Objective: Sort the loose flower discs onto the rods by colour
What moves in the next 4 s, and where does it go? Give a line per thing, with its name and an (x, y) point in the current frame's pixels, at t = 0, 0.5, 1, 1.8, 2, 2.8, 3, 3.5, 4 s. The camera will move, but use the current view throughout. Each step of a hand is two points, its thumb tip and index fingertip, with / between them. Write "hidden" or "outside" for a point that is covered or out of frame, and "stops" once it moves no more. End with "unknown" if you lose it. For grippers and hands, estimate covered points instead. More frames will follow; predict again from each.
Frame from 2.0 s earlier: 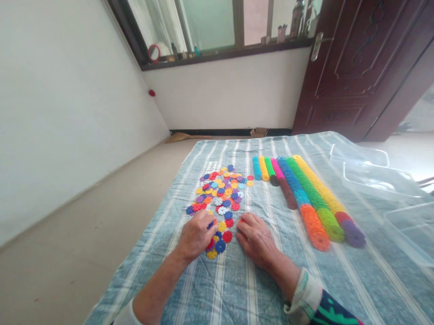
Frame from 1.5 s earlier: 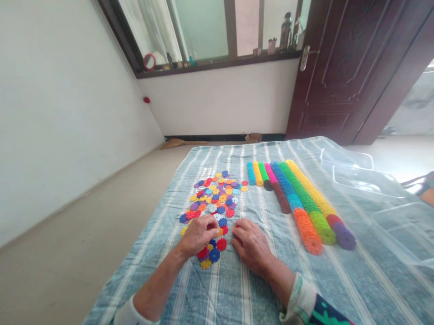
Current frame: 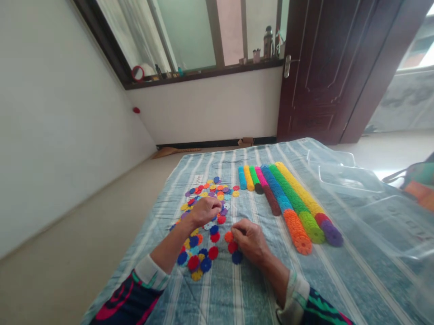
yellow flower disc: (197, 274) hidden hidden (200, 257) (206, 236) (251, 187) (251, 187) (251, 186) hidden
red flower disc: (193, 264) (194, 265) (191, 250) stops
left hand: (218, 210)/(219, 215) (194, 277)/(201, 267) (192, 252)/(196, 251) (196, 260)/(192, 264) (206, 236)/(203, 240) (247, 185)/(251, 187) (248, 185)/(251, 185) (249, 189)/(249, 187) (226, 201)/(225, 205)

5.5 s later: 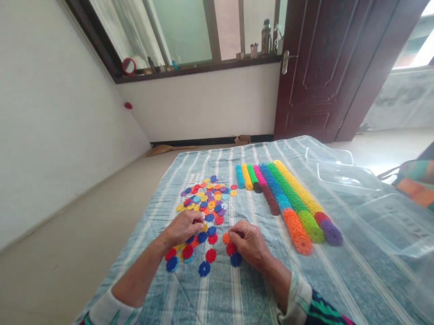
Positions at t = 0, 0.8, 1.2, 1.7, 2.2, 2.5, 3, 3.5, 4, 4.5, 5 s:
yellow flower disc: (205, 227) (248, 186) (248, 186) (249, 185) hidden hidden hidden hidden hidden hidden hidden
yellow flower disc: hidden hidden hidden hidden hidden hidden (191, 232) (189, 237) (192, 226) (198, 215) (246, 191)
left hand: (204, 227)/(201, 231) (245, 186)/(247, 188) (245, 185)/(246, 184) (247, 188)/(247, 187) (202, 218)/(201, 224) (188, 241)/(191, 241) (188, 240)/(192, 240) (190, 239)/(186, 237) (196, 228)/(188, 231) (199, 213)/(195, 217) (242, 191)/(243, 194)

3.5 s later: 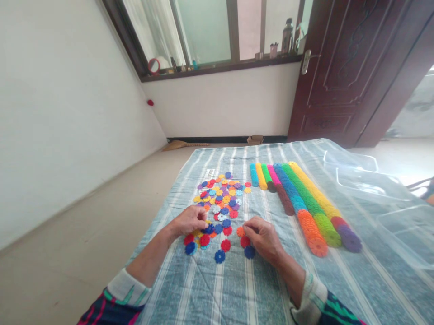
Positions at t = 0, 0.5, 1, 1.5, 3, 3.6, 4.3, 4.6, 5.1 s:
yellow flower disc: (205, 225) (208, 215) (214, 205) (260, 188) hidden hidden hidden hidden hidden
yellow flower disc: hidden hidden hidden hidden hidden (197, 223) (215, 209) (252, 195) (263, 186)
left hand: (207, 227)/(202, 224) (212, 217)/(205, 219) (215, 204)/(211, 207) (256, 187)/(256, 190) (243, 189)/(242, 192) (197, 223)/(192, 226) (215, 209)/(210, 213) (249, 194)/(249, 197) (260, 184)/(263, 186)

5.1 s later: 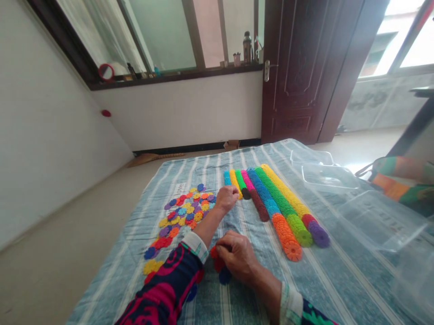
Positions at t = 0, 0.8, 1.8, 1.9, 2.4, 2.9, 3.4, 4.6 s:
yellow flower disc: hidden hidden (153, 270) (154, 270) (213, 224) (238, 196) (239, 195) hidden
left hand: (236, 195)/(239, 196) (213, 209)/(214, 212) (151, 275)/(148, 276) (149, 274)/(145, 277) (210, 224)/(209, 227) (235, 196)/(238, 197) (236, 197)/(237, 196) (159, 276)/(160, 274)

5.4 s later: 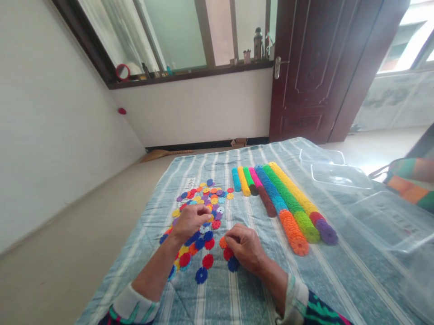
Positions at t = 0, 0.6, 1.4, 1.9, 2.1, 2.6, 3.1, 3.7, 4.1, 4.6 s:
yellow flower disc: (211, 218) (248, 193) (247, 191) (248, 191) (249, 191) (248, 191) hidden hidden hidden hidden
yellow flower disc: hidden hidden hidden hidden hidden hidden (184, 252) (185, 251) (185, 251) (230, 213)
left hand: (211, 216)/(210, 219) (246, 192)/(248, 193) (243, 196)/(245, 193) (248, 194)/(252, 192) (248, 194)/(251, 192) (247, 194)/(249, 190) (199, 214)/(200, 219) (183, 255)/(178, 256) (184, 252)/(176, 253) (228, 212)/(226, 215)

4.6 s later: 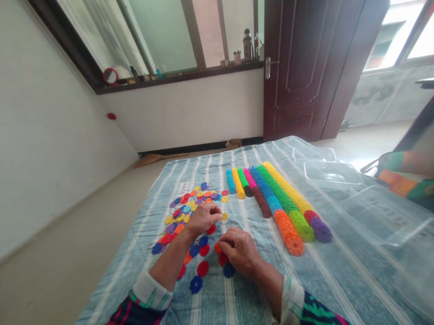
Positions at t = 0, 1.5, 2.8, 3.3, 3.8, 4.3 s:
yellow flower disc: (224, 217) (241, 196) hidden hidden hidden hidden
yellow flower disc: hidden hidden (173, 274) (211, 226) (242, 198) (241, 195)
left hand: (223, 216)/(221, 219) (235, 197)/(235, 198) (167, 276)/(169, 277) (208, 225)/(211, 227) (239, 197)/(242, 197) (239, 199)/(239, 198)

